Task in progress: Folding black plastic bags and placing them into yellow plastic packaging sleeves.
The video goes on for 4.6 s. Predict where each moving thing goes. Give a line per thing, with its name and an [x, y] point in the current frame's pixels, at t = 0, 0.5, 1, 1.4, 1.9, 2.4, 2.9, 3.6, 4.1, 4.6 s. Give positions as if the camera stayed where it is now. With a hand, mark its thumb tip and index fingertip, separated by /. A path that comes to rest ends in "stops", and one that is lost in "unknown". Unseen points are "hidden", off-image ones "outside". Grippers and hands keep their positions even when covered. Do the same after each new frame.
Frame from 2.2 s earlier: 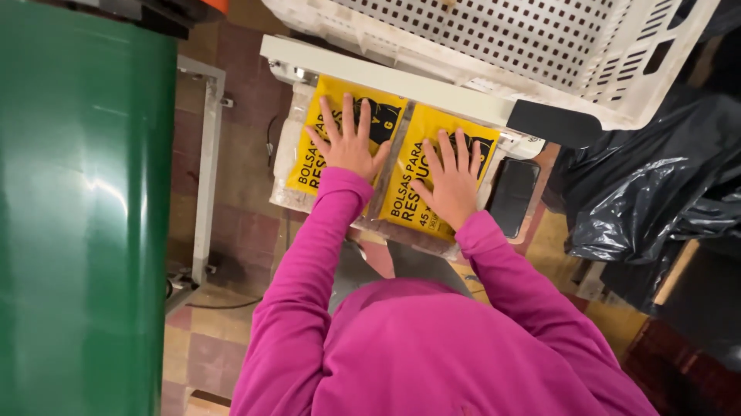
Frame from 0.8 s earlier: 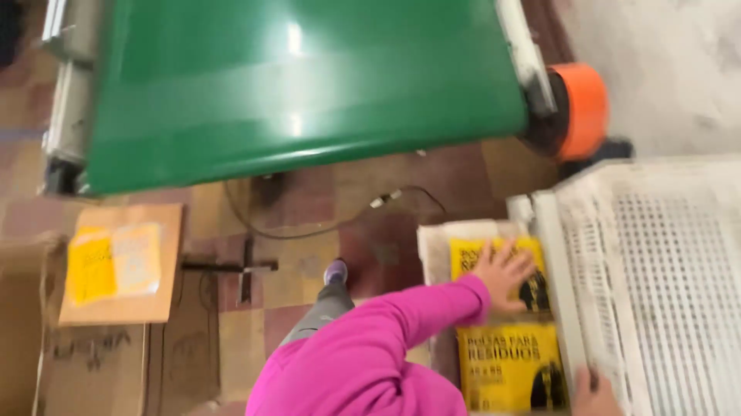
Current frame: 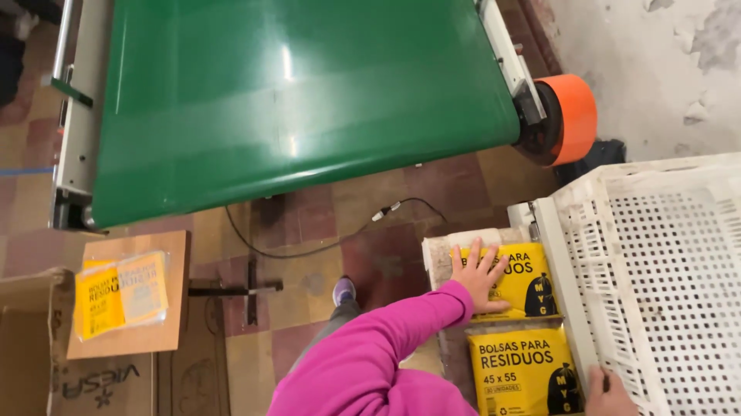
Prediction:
yellow packet of trash bags: [505, 281] [501, 273] [485, 275] [489, 279] [486, 278] [486, 278] [491, 275] [499, 282] [467, 298] [447, 292]
yellow packet of trash bags: [523, 370] [523, 370] [523, 370] [523, 370] [523, 370] [523, 370] [523, 370] [523, 370] [507, 364] [478, 367]
white heat sealer arm with black handle: [570, 306] [568, 293] [561, 286] [567, 287] [565, 280] [565, 280] [568, 277] [583, 278] [555, 262] [555, 262]
left hand: [505, 309]/[503, 259] [505, 300]/[497, 253] [499, 295]/[483, 250] [500, 293]/[484, 249] [500, 292]/[482, 249] [499, 291]/[483, 248] [500, 288]/[484, 244] [501, 286]/[487, 245] [456, 286]/[453, 264] [436, 278]/[433, 262]
right hand: [592, 370]/[605, 368] [598, 357]/[613, 350] [597, 334]/[606, 334] [599, 328]/[606, 328] [599, 321]/[605, 322] [597, 324]/[602, 325] [598, 320]/[602, 321] [596, 344]/[599, 338] [527, 354]/[559, 376] [500, 350]/[517, 353]

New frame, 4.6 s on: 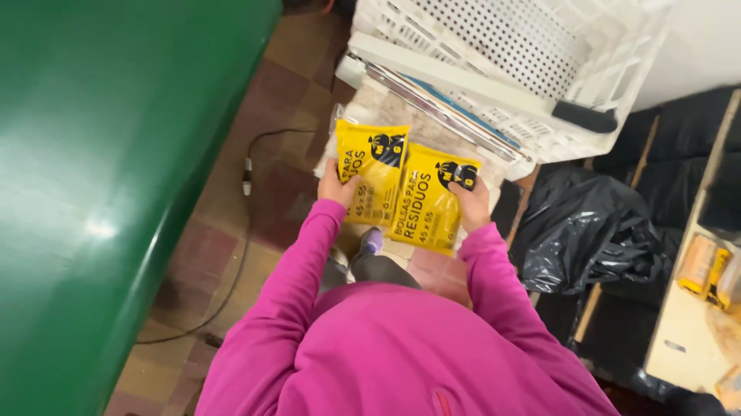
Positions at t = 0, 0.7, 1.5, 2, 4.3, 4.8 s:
yellow packet of trash bags: [369, 171] [408, 193] hidden hidden hidden hidden
yellow packet of trash bags: [434, 199] [451, 191] hidden hidden hidden hidden
left hand: [359, 176]/[342, 165] [393, 191]/[374, 149] [357, 248]/[342, 229] [177, 415]/outside outside outside
right hand: [453, 184]/[463, 173] [451, 166]/[488, 121] unknown

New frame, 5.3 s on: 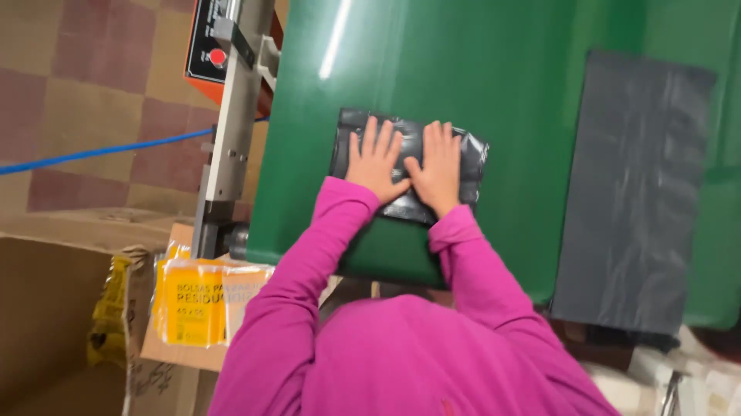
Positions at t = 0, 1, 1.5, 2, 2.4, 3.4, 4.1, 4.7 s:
bundle of black plastic bags: [410, 164] [466, 198] [402, 184] stops
bundle of black plastic bags: [634, 194] [634, 194] [633, 187] [611, 154] [592, 147] [603, 187] [602, 207] [601, 216]
left hand: [409, 176]/[401, 127] [421, 171]/[410, 162] [540, 283]/[574, 274] [557, 164]/[555, 153] [526, 146]/[517, 144] [533, 140]/[527, 137] [536, 254]/[535, 239] [589, 188]/[568, 175]
right hand: [409, 153]/[428, 120] [492, 241]/[479, 232] [554, 308]/[562, 288] [688, 234]/[710, 221] [676, 89]/[711, 52] [673, 245]/[680, 219] [587, 253]/[605, 226] [625, 265]/[624, 256]

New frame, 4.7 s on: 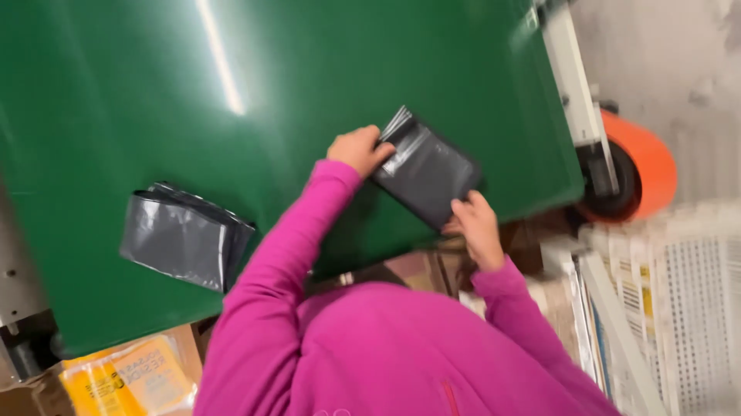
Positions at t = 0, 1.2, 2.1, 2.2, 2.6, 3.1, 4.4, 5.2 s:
bundle of black plastic bags: [185, 237] [185, 237] [185, 237] [185, 237] [185, 237] [185, 237] [185, 237] [183, 284]
bundle of black plastic bags: [426, 170] [419, 160] [444, 215] [444, 218] [400, 233] [353, 234] [324, 240] hidden
yellow packaging sleeve: hidden outside [299, 186] [294, 172] [263, 142] [266, 140] [295, 176] [285, 201]
left hand: [393, 154]/[377, 148] [168, 402]/[163, 404] [282, 187]/[297, 186] [264, 159]/[275, 161] [205, 109]/[197, 90] [291, 191]/[285, 185] [276, 234]/[263, 239] [117, 287]/[104, 286]
right hand: [459, 206]/[460, 196] [418, 167]/[430, 159] [461, 218]/[465, 205] [464, 219]/[467, 208] [425, 230]/[425, 215] [375, 229]/[377, 219] [360, 208]/[361, 215] [196, 250]/[207, 228]

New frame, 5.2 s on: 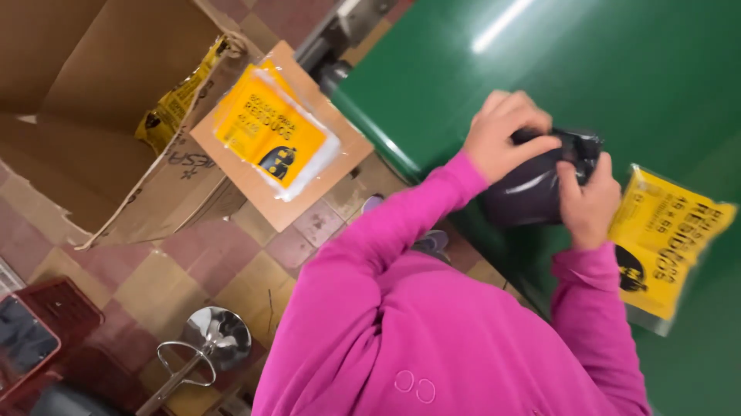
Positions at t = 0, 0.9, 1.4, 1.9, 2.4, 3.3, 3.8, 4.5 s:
bundle of black plastic bags: [542, 179] [545, 163] [526, 207] [545, 211] [506, 176] [482, 171] [560, 138] hidden
yellow packaging sleeve: [662, 245] [662, 245] [662, 245] [662, 245] [662, 245] [662, 245] [662, 245] [631, 191]
yellow packaging sleeve: [270, 131] [282, 117] [482, 61] [542, 83] [536, 76] [489, 93] [545, 100] [511, 122]
left hand: [546, 143]/[535, 127] [304, 149]/[301, 147] [485, 115]/[482, 108] [516, 132]/[519, 116] [533, 135]/[540, 121] [440, 113]/[439, 106] [471, 107]/[471, 97] [440, 155]/[435, 148]
right hand: [566, 165]/[590, 161] [565, 167]/[571, 169] [553, 214]/[558, 191] [561, 222]/[573, 199] [519, 179]/[538, 158] [538, 146]/[553, 142] [600, 160]/[612, 161] [649, 264]/[638, 269]

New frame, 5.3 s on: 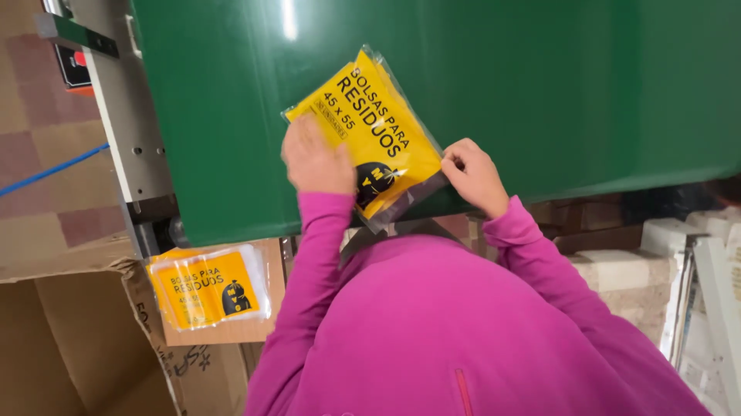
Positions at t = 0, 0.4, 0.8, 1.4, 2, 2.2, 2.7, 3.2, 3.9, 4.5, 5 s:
white heat sealer arm with black handle: [718, 318] [718, 318] [718, 318] [718, 318] [718, 318] [718, 318] [718, 318] [718, 318] [718, 318] [647, 288] [599, 272]
yellow packaging sleeve: [366, 136] [387, 130] [411, 133] [715, 357] [657, 354] [636, 320] [645, 310] [702, 337] [707, 339] [706, 346] [706, 346]
yellow packaging sleeve: hidden hidden hidden hidden [611, 359] [635, 352] [634, 351] [662, 363] [656, 359] [632, 346] [617, 353]
left hand: [349, 144]/[309, 114] [434, 136]/[392, 86] [434, 147]/[408, 100] [604, 299]/[616, 284] [636, 284]/[630, 282] [645, 268]/[635, 264] [649, 253]/[639, 246] [647, 320]/[681, 302] [644, 320]/[671, 297] [630, 366]/[666, 348] [625, 372]/[654, 350]
right hand: [445, 160]/[448, 162] [465, 157]/[468, 161] [480, 160]/[479, 158] outside [684, 367]/[676, 361] [684, 362]/[679, 358] [696, 374]/[691, 371] [660, 338]/[692, 333] [650, 338]/[685, 323] outside [698, 339]/[700, 337]

